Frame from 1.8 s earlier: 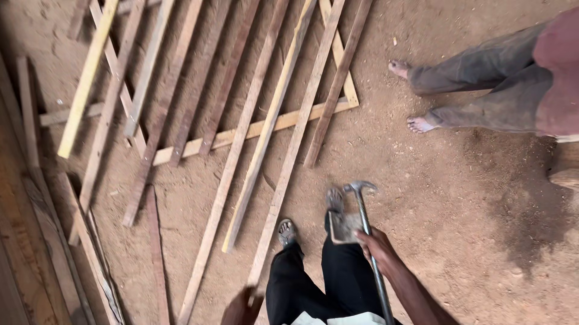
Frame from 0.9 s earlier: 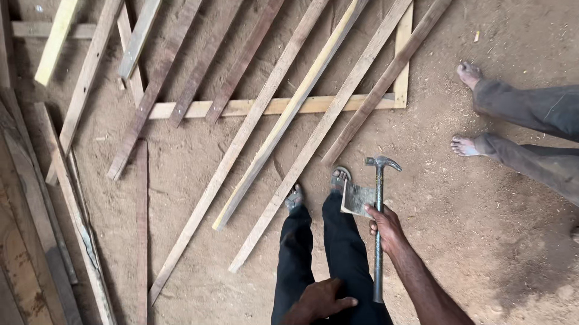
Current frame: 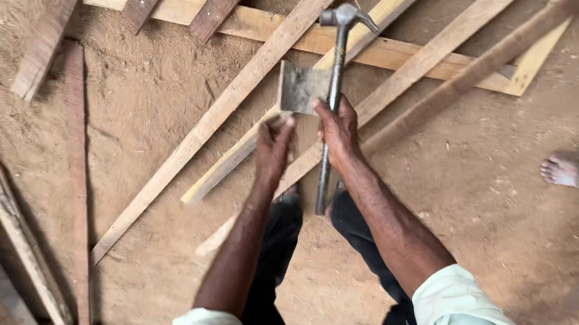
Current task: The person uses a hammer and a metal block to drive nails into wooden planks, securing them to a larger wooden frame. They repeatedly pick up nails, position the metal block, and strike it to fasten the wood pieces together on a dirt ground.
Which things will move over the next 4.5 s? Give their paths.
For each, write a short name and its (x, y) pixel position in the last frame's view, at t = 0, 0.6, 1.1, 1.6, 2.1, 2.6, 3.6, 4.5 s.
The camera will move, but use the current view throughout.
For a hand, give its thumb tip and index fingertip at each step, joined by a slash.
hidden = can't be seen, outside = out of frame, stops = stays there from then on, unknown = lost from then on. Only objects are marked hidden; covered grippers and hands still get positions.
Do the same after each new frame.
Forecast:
claw hammer: (334, 99) (373, 90) (385, 117) (380, 104) (341, 85) (321, 84) (371, 122) (371, 122)
grey square block: (304, 88) (262, 58) (244, 80) (259, 60) stops
long pale pinkish wooden plank: (226, 104) (226, 104) (226, 104) (226, 104) (226, 104) (288, 86) (296, 82) (279, 99)
left hand: (293, 125)/(281, 122) (256, 63)/(239, 55) (231, 81)/(225, 83) (242, 54)/(239, 54) (247, 54)/(237, 56) (258, 109)/(255, 87) (256, 102)/(258, 84) (261, 110)/(254, 93)
right hand: (312, 105)/(317, 105) (373, 110)/(376, 100) (371, 136)/(372, 125) (360, 132)/(358, 121) (340, 117)/(341, 94) (325, 115)/(330, 93) outside (308, 125)/(302, 113)

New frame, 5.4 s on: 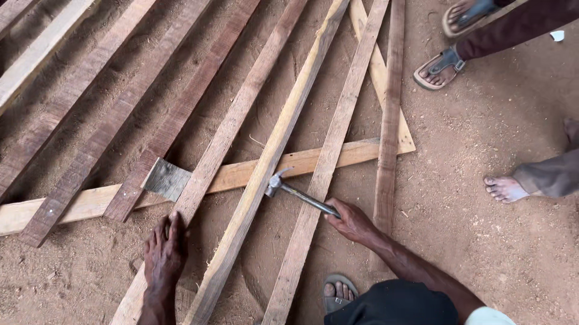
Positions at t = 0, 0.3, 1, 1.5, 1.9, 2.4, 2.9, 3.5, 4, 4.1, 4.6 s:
claw hammer: (312, 201) (300, 189) (310, 195) (311, 193) (308, 194) (306, 192) (294, 186) (315, 197) stops
left hand: (188, 232)/(175, 212) (186, 234)/(173, 215) (187, 234)/(174, 215) (186, 232)/(175, 213) (185, 236)/(169, 216) (187, 236)/(168, 216) (190, 231)/(163, 212) (191, 235)/(164, 215) (189, 236)/(164, 216) (190, 237)/(169, 215) (188, 230)/(171, 217)
right hand: (327, 215)/(328, 208) (309, 200)/(315, 196) (342, 163)/(341, 155) (341, 206)/(341, 196) (342, 210)/(343, 203) (347, 207)/(348, 200) (314, 193)/(313, 180) (379, 160)/(383, 159) (366, 155)/(370, 154) (367, 157)/(369, 155) (373, 154)/(375, 152)

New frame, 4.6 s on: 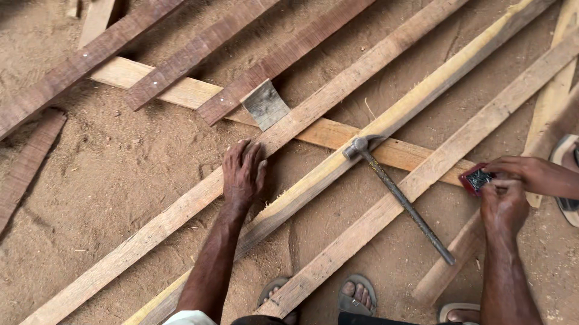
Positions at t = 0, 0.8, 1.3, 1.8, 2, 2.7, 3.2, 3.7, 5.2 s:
claw hammer: (398, 195) (398, 195) (398, 195) (398, 195) (398, 195) (398, 195) (386, 181) (365, 178) (355, 206)
long pale pinkish wooden plank: (288, 127) (288, 127) (285, 127) (297, 118) (306, 113) (297, 115) stops
small steel nails: (489, 183) (248, 154) (238, 135) (334, 102) (305, 107) (248, 133) (284, 117) hidden hidden
left hand: (263, 161)/(256, 142) (244, 153)/(247, 151) (241, 139)/(243, 134) (339, 107)/(331, 93) (306, 109)/(302, 106) (248, 132)/(247, 130) (285, 125)/(282, 119) (281, 114)/(276, 109) (273, 147)/(261, 122)
right hand: (489, 186)/(493, 184) (260, 157)/(260, 147) (277, 176)/(268, 147) (278, 181)/(273, 153) (278, 183)/(273, 154) (280, 180)/(272, 148) (388, 193)/(396, 174) (370, 198)/(372, 172) (367, 227)/(370, 204)

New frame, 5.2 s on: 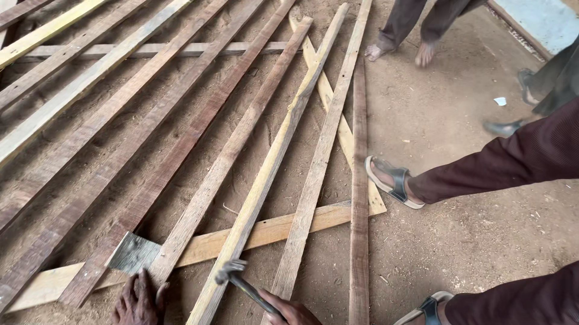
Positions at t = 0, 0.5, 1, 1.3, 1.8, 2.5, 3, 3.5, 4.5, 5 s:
claw hammer: (256, 296) (279, 317) outside outside outside outside outside outside outside outside
grey square block: (134, 254) (134, 254) (134, 254) (134, 254) (134, 254) (137, 258) (126, 270) outside outside outside
long pale pinkish wooden plank: (176, 242) (173, 246) (175, 253) (175, 253) (166, 263) (151, 291) (151, 291) (151, 291) (146, 308) (143, 302)
left hand: (167, 286)/(144, 269) (151, 280)/(124, 276) (134, 266)/(118, 272) (140, 282)/(122, 286) (165, 296)/(132, 287) (134, 276)/(133, 287) (108, 289)/(79, 289) outside outside outside

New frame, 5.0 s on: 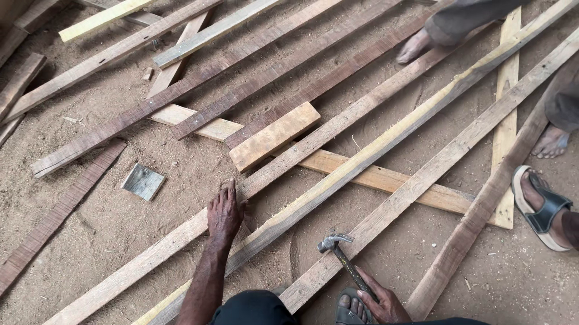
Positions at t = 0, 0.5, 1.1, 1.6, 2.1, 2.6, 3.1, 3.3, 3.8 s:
claw hammer: (356, 275) (349, 268) (358, 270) (363, 263) stops
short light wooden block: (275, 136) (275, 136) (275, 136) (275, 136) (271, 127) (394, 86) (406, 176) (378, 162) (382, 150)
long pale pinkish wooden plank: (276, 168) (281, 164) (277, 158) (268, 154) (260, 143) (266, 142) (271, 138) stops
left hand: (246, 202)/(229, 180) (249, 201)/(225, 175) (254, 193)/(222, 172) (254, 194)/(222, 167) (254, 194)/(222, 166) (254, 192)/(224, 165) (251, 192)/(223, 164) stops
right hand: (361, 291)/(359, 267) (357, 286)/(353, 263) (366, 285)/(363, 265) (335, 173)/(329, 158) (287, 126)/(269, 110) (394, 103)/(399, 106) (412, 183)/(409, 187) (384, 172)/(391, 166) (388, 154)/(383, 163)

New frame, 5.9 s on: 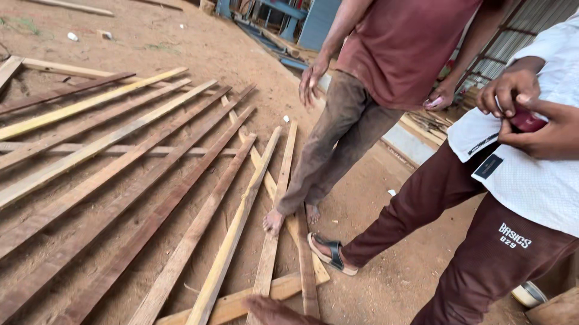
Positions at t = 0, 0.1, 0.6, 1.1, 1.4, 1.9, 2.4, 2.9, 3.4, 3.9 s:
claw hammer: outside outside outside outside outside outside outside outside outside (143, 324)
short light wooden block: hidden (276, 323) outside (301, 170) (298, 106) hidden hidden hidden hidden hidden
long pale pinkish wooden plank: (181, 255) (181, 255) (181, 255) (181, 255) (181, 255) (181, 255) (100, 319) outside outside outside
right hand: (536, 119)/(532, 129) (525, 118)/(516, 129) outside/(255, 305) (309, 188)/(310, 147) (302, 155)/(316, 124) (211, 318)/(202, 301) outside outside outside outside/(167, 321)

